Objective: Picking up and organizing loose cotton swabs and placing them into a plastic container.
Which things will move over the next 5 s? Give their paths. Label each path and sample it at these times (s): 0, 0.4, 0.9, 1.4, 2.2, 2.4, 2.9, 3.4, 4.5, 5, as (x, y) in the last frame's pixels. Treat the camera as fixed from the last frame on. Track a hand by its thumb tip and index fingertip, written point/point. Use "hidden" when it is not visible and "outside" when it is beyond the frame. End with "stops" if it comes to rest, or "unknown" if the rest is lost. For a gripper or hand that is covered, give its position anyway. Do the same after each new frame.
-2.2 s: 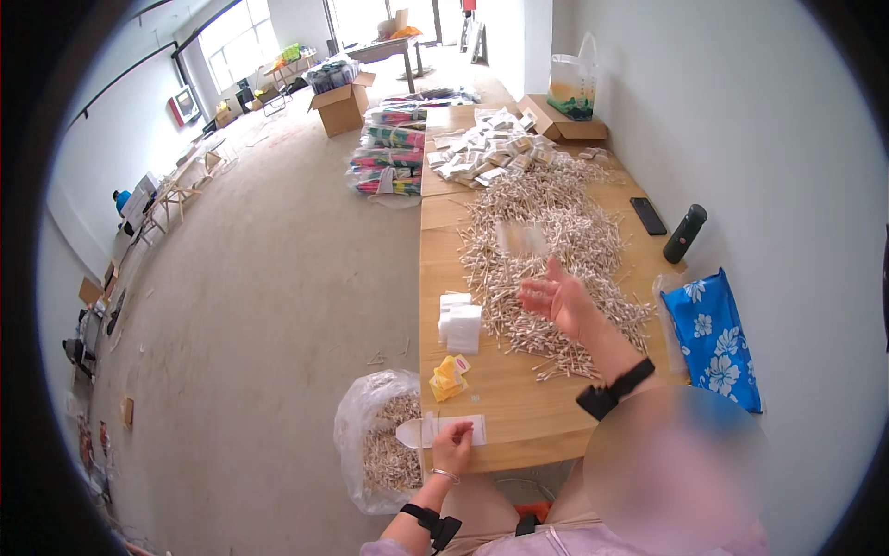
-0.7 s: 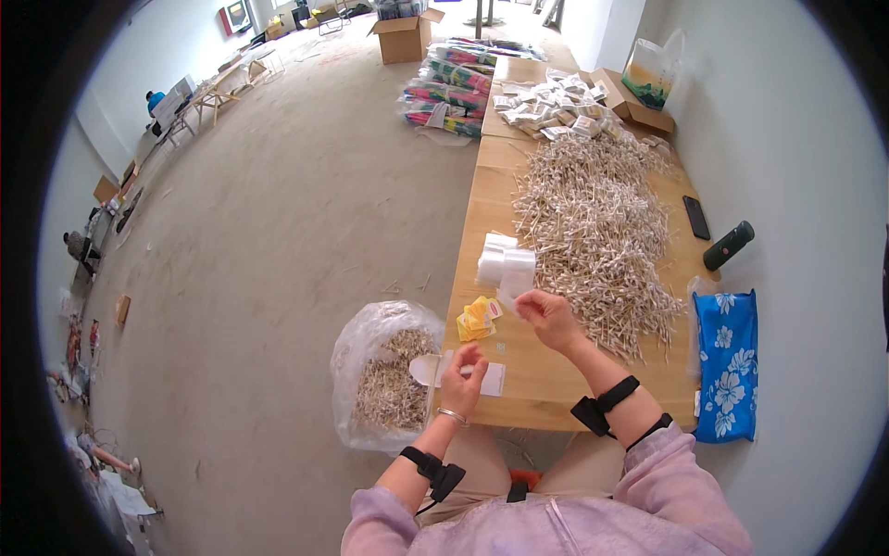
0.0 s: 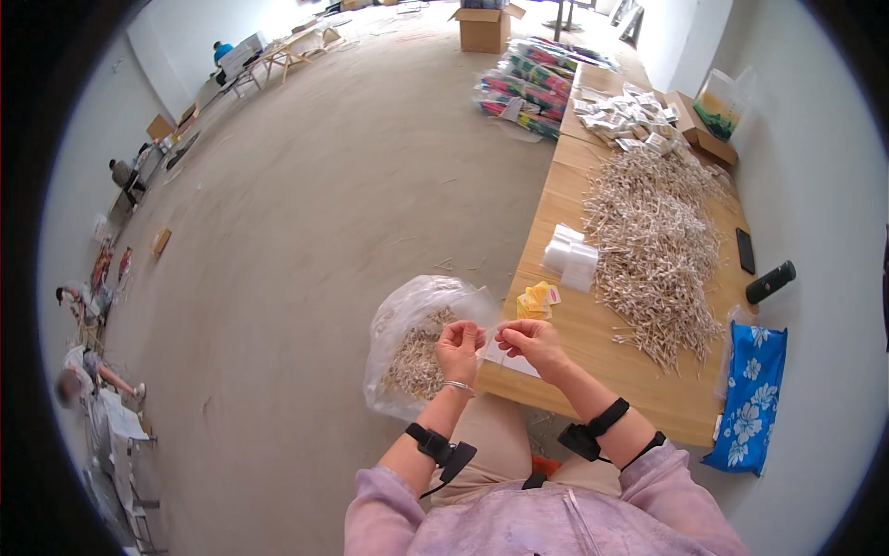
small clear plastic bag: (488, 325) (478, 325) (474, 327) (469, 324) (467, 322) (469, 332) (453, 330) (464, 336) (476, 338) (472, 343)
left hand: (470, 322)/(471, 325) (465, 330)/(461, 328) (471, 334)/(472, 332) (470, 326)/(466, 329) (465, 326)/(465, 329) (470, 331)/(468, 329) (448, 331)/(450, 336) (464, 341)/(464, 344) (488, 355)/(483, 360) (454, 332)/(455, 334)
right hand: (501, 333)/(497, 332) (487, 318)/(488, 325) (478, 328)/(481, 334) (482, 334)/(490, 337) (481, 333)/(484, 331) (485, 327)/(488, 326) (468, 324)/(471, 324) (487, 332)/(486, 330) stops

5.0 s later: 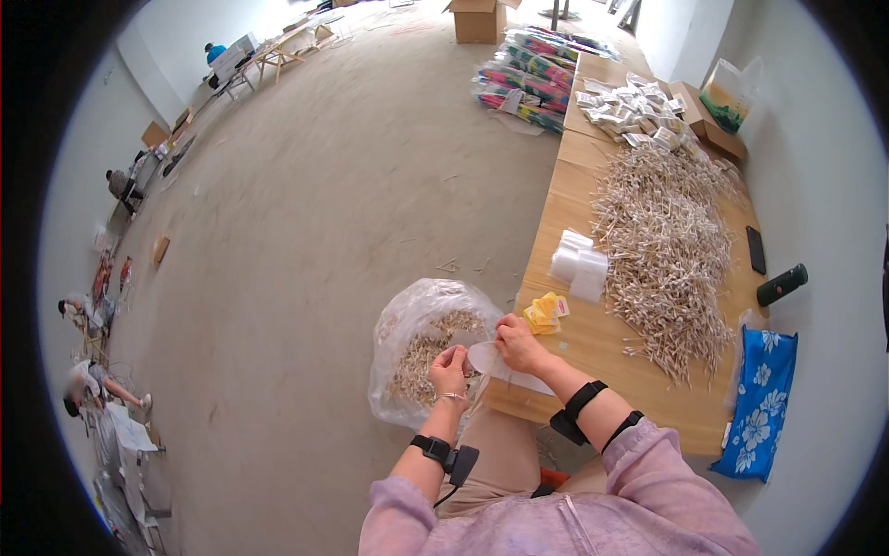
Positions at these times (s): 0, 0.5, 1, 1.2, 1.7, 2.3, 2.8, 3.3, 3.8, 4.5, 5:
stack of empty plastic bags: (579, 265) (579, 265) (579, 265) (579, 265) (579, 265) (579, 265) (579, 265) (579, 265) (573, 261) (557, 261) (561, 263)
left hand: (460, 345)/(461, 346) (512, 366)/(502, 340) (582, 396)/(599, 366) (579, 396)/(594, 367) (581, 397)/(594, 369) (582, 396)/(594, 366) (582, 396)/(596, 365) (588, 398)/(599, 367) (593, 402)/(603, 371) stops
right hand: (496, 343)/(496, 340) (598, 338)/(616, 321) (658, 342)/(670, 330) (685, 327)/(721, 306) (679, 306)/(690, 293) (621, 332)/(621, 310) (648, 346)/(658, 312) (598, 289)/(610, 275) (580, 260)/(596, 247) (558, 260)/(572, 238) (614, 301)/(619, 282)

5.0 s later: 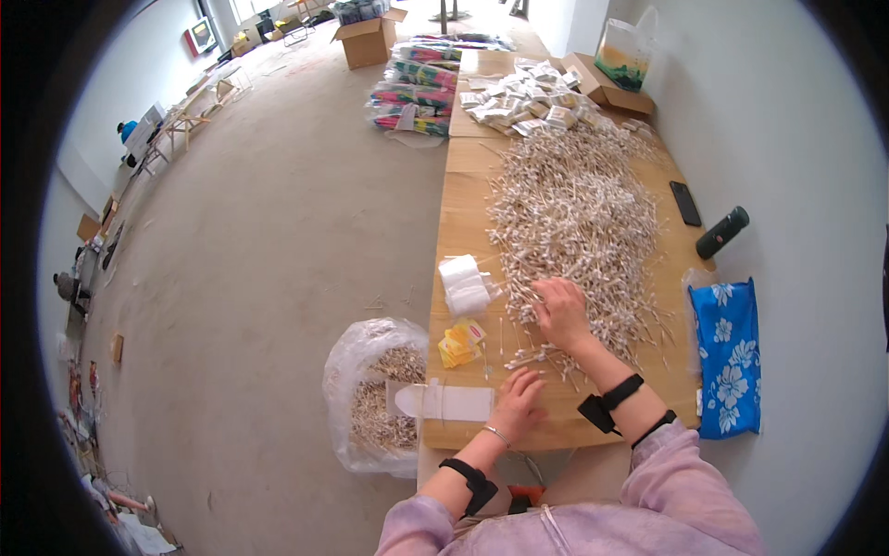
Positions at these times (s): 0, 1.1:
left hand: (539, 414)/(543, 383) (509, 377)/(506, 351)
right hand: (535, 306)/(535, 285) (562, 377)/(560, 354)

